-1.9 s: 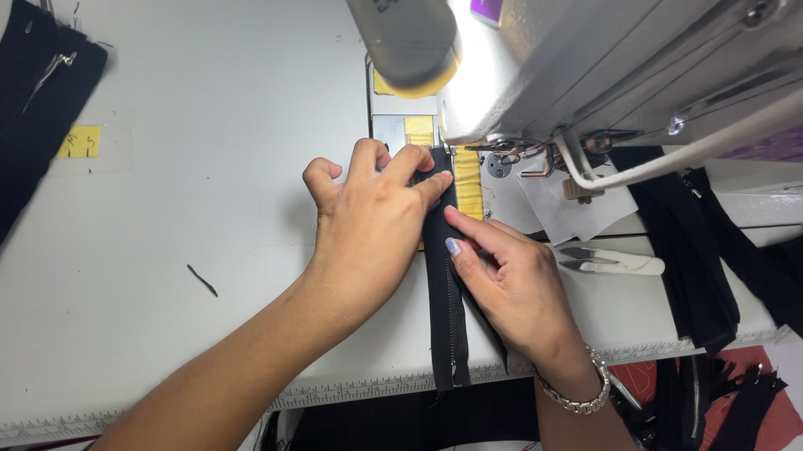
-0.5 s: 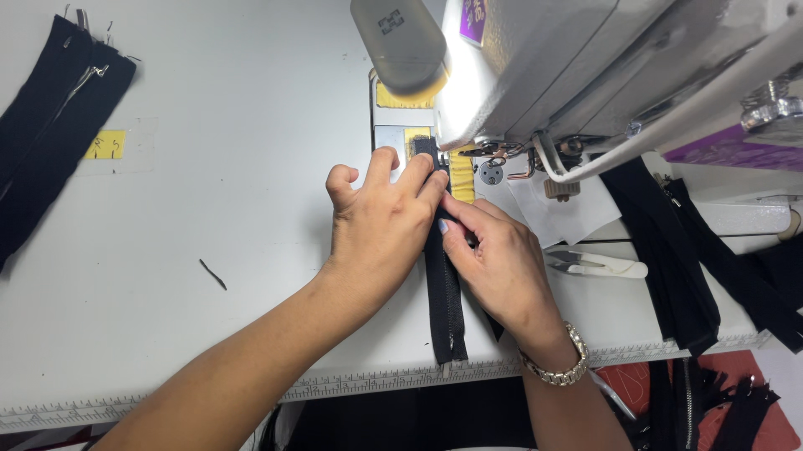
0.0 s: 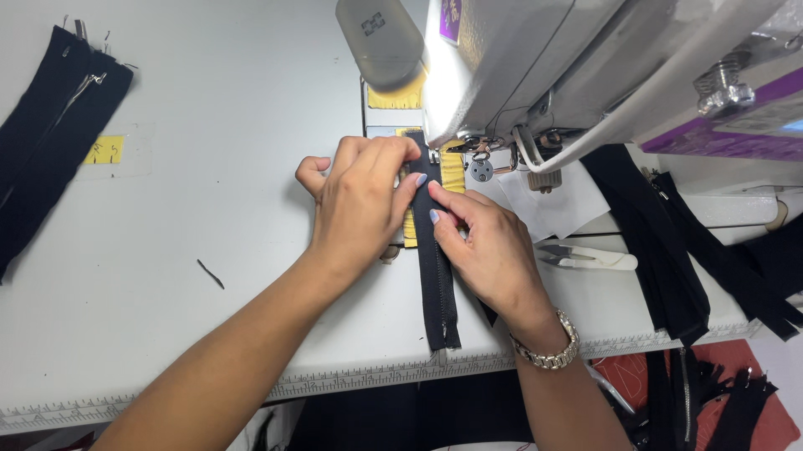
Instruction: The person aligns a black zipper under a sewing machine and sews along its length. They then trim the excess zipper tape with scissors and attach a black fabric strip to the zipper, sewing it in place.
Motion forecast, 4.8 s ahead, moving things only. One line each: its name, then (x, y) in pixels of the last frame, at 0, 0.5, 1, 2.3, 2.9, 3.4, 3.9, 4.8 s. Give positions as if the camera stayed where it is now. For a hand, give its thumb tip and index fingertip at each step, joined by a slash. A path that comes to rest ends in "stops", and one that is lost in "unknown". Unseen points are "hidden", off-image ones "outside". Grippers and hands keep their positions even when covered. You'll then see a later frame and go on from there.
left hand: (414, 176)/(415, 162) (403, 198)/(416, 187) (425, 244)/(440, 227) (439, 325)/(462, 324) (448, 344)/(464, 334) (422, 311)/(432, 283) (426, 314)/(430, 287) (436, 230)/(446, 211)
right hand: (441, 214)/(428, 189) (440, 250)/(434, 218) (457, 280)/(459, 231) (469, 298)/(466, 298) (469, 317)/(470, 319) (463, 329)/(455, 326) (457, 335)/(450, 336) (469, 330)/(462, 332)

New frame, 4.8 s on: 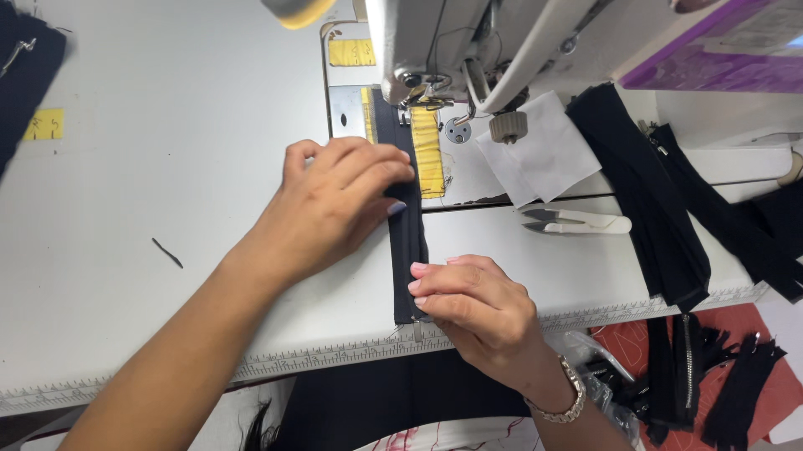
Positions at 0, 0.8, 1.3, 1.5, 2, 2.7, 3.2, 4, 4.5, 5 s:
black zipper: (401, 209) (399, 215) (385, 216) (386, 214) (388, 215) (389, 216) (389, 215) (389, 214) (391, 213) (397, 211)
left hand: (396, 199)/(405, 177) (396, 182)/(368, 186) (381, 169)/(372, 191) (385, 181)/(365, 142) (381, 175)/(400, 185) (384, 192)/(391, 168) (375, 195)/(381, 179) (386, 190)/(403, 175) (362, 191)/(408, 172) (369, 190)/(403, 181)
right hand: (430, 306)/(422, 308) (474, 295)/(479, 295) (417, 305)/(409, 312) (416, 304)/(409, 307) (418, 306)/(413, 312) (425, 303)/(410, 313) (449, 305)/(455, 308) (424, 305)/(409, 314) stops

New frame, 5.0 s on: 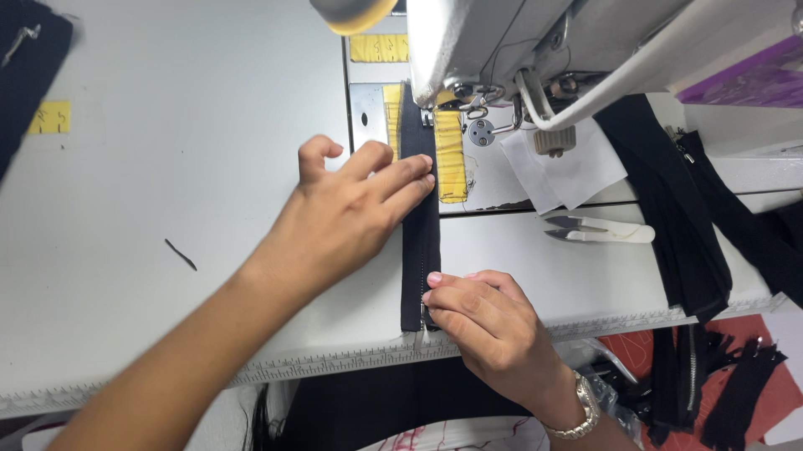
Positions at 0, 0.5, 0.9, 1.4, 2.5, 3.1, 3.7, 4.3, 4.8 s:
black zipper: (418, 212) (416, 212) (413, 209) (420, 213) (418, 203) (418, 163) stops
black fabric strip: (430, 212) (431, 212) (428, 209) (434, 213) (431, 211) (430, 172) stops
left hand: (390, 189)/(424, 180) (405, 173)/(419, 149) (397, 173)/(424, 168) (394, 200)/(427, 191) (380, 191)/(423, 201) (368, 165)/(426, 164) (408, 212)/(401, 203) (406, 213)/(404, 194) (411, 201)/(428, 183)
right hand: (446, 310)/(432, 314) (448, 311)/(435, 317) (447, 306)/(429, 314) (446, 310)/(434, 316) (444, 302)/(429, 304) (443, 268)/(430, 267) (445, 273)/(435, 277) (460, 266)/(440, 272) (452, 270)/(433, 273)

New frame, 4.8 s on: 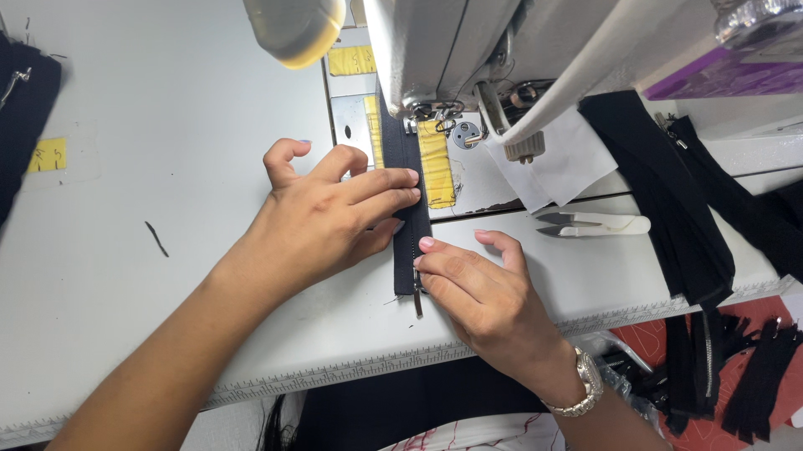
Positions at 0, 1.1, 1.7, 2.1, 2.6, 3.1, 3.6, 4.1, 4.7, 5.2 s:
black zipper: (401, 175) (397, 168) (395, 134) (395, 123) (398, 128) (397, 127) (393, 119) stops
black fabric strip: (413, 175) (410, 167) (407, 135) (410, 138) (410, 138) (409, 136) (405, 123) (405, 116) (409, 122) (409, 129)
left hand: (394, 210)/(409, 191) (372, 217)/(414, 205) (391, 187)/(417, 166) (398, 205)/(394, 184) (399, 207)/(398, 188) (400, 199)/(419, 186) (398, 161)/(407, 146) (383, 166)/(410, 153) (388, 192)/(411, 156) (376, 177)/(412, 184)
right hand: (439, 276)/(420, 280) (432, 276)/(419, 276) (437, 241)/(420, 239) (441, 225)/(437, 222) (432, 225)/(427, 228) (433, 231)/(424, 228) (431, 227)/(424, 230) (442, 217)/(432, 225) (439, 222)/(426, 229) (432, 221)/(422, 224)

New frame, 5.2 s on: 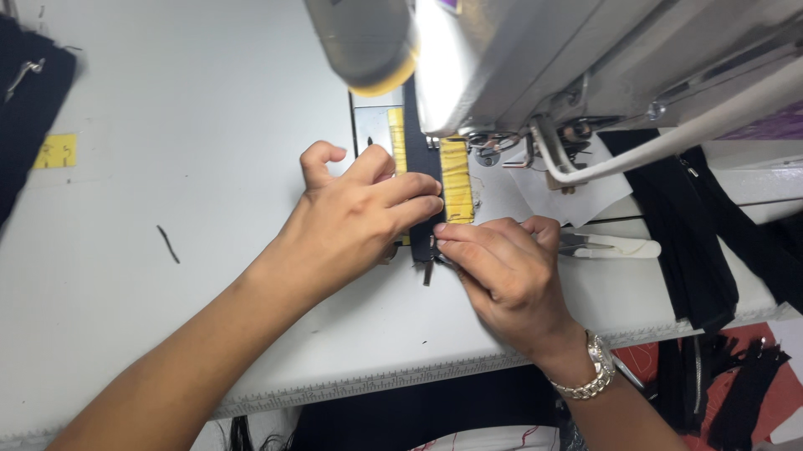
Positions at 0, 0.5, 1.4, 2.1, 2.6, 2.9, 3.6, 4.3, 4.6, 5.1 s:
black zipper: (418, 138) (414, 122) (411, 94) (413, 98) (417, 113) (413, 102) (408, 36) (412, 12) (409, 22) (301, 208)
left hand: (394, 197)/(430, 205) (398, 196)/(441, 186) (417, 183)/(432, 171) (426, 172)/(438, 156) (417, 197)/(432, 185) (418, 195)/(434, 182) (394, 189)/(412, 173) (396, 136)/(418, 93) (399, 118)/(415, 94) (285, 294)/(292, 281)
right hand: (449, 244)/(439, 247) (449, 231)/(439, 231) (458, 200)/(443, 195) (450, 183)/(440, 183) (469, 222)/(445, 199) (464, 221)/(441, 198) (458, 180)/(440, 153) (459, 193)/(444, 163) (460, 203)/(450, 172) (453, 330)/(456, 290)

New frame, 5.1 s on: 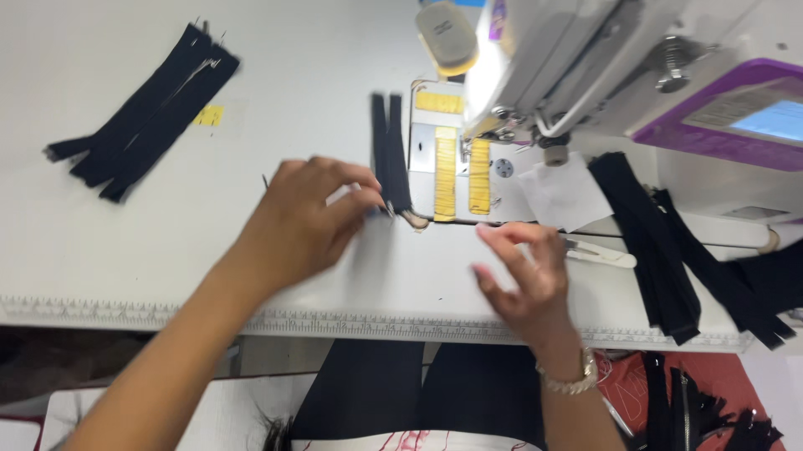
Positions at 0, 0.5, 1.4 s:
black zipper: (390, 155) (385, 283) (441, 259)
left hand: (363, 216)/(373, 203) (448, 285)/(462, 273) (487, 300)/(488, 301)
right hand: (475, 262)/(481, 231) (451, 292)/(454, 302) (567, 263)/(591, 230)

